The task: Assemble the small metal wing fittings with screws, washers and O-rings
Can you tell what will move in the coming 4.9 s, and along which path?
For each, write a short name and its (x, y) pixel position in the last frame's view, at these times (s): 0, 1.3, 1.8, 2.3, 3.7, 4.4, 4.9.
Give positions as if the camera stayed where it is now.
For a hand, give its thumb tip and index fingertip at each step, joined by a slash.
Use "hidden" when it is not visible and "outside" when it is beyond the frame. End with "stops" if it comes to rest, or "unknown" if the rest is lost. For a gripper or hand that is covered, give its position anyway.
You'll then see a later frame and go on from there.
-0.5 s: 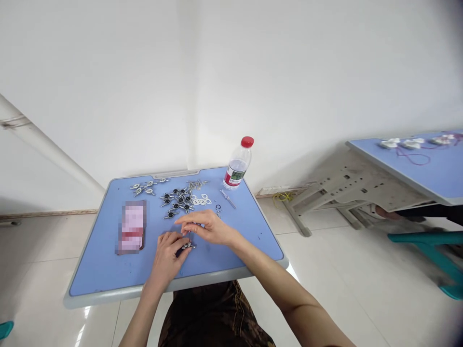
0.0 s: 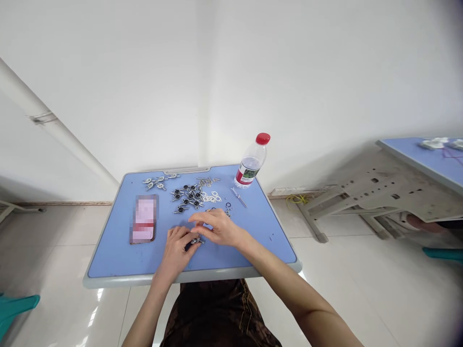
right hand: (194, 228)/(189, 222) (206, 216)/(200, 210) (205, 217)/(200, 212) (203, 221)/(197, 218) (205, 219)/(199, 216) (197, 228)/(189, 219) (198, 224)/(191, 220)

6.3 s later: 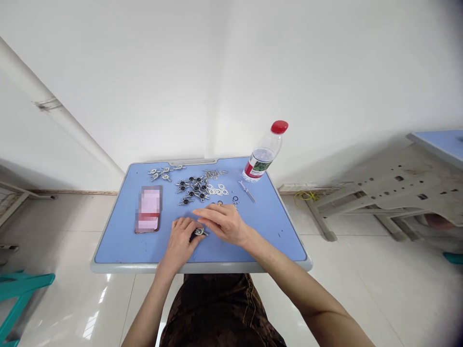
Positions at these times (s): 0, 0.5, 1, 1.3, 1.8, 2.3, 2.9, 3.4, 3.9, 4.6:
small red-handled screwdriver: (203, 223) (205, 221) (205, 220) (205, 220) (209, 218) (210, 218) (210, 216) (210, 216) (200, 226) hidden
right hand: (201, 219)/(195, 212) (205, 219)/(194, 212) (198, 221)/(191, 219) (202, 216)/(195, 211) (201, 216)/(200, 214) (203, 219)/(202, 217) (204, 214)/(203, 210) (210, 208)/(209, 206) (200, 229)/(195, 223) (194, 229)/(185, 217)

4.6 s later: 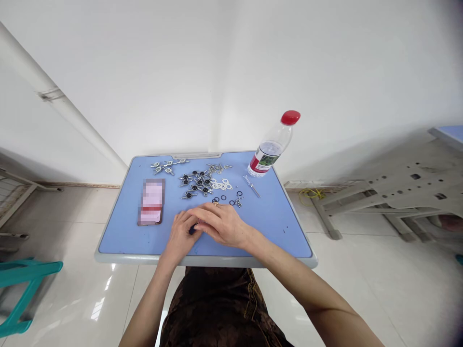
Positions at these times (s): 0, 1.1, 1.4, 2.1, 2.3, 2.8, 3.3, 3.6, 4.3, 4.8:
right hand: (197, 223)/(188, 211) (211, 215)/(196, 200) (217, 210)/(204, 195) (212, 211)/(199, 200) (208, 214)/(196, 204) (208, 211)/(196, 202) (206, 212)/(196, 203) (207, 206)/(199, 200) (198, 206)/(195, 199) (202, 207)/(196, 203)

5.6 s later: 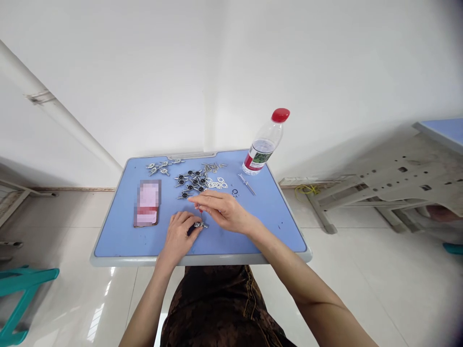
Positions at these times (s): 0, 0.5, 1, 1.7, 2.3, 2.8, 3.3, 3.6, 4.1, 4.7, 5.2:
right hand: (203, 205)/(188, 201) (198, 207)/(195, 204) (204, 206)/(191, 206) (204, 205)/(192, 201) (206, 208)/(189, 199) (206, 202)/(193, 195) (204, 203)/(195, 200) (197, 204)/(197, 202) (200, 205)/(190, 203) (195, 204)/(196, 203) (182, 196)/(176, 187)

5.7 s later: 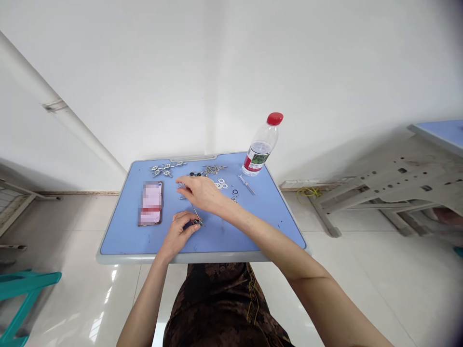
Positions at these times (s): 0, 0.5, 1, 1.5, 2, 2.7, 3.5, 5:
right hand: (179, 190)/(177, 183) (192, 192)/(182, 190) (190, 196)/(188, 197) (197, 196)/(185, 194) (195, 193)/(199, 197) (197, 196)/(187, 195) (200, 200)/(187, 194) (195, 203)/(202, 206)

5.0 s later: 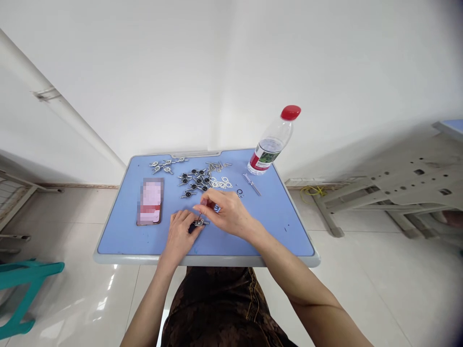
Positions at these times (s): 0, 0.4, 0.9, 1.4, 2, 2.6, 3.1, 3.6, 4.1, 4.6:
right hand: (197, 205)/(204, 208) (194, 207)/(201, 210) (193, 209)/(192, 213) (196, 205)/(187, 208) (196, 203)/(197, 205) (205, 198)/(205, 202) (202, 202)/(195, 200) (200, 202)/(191, 203) (201, 199)/(199, 204) (204, 203)/(196, 206)

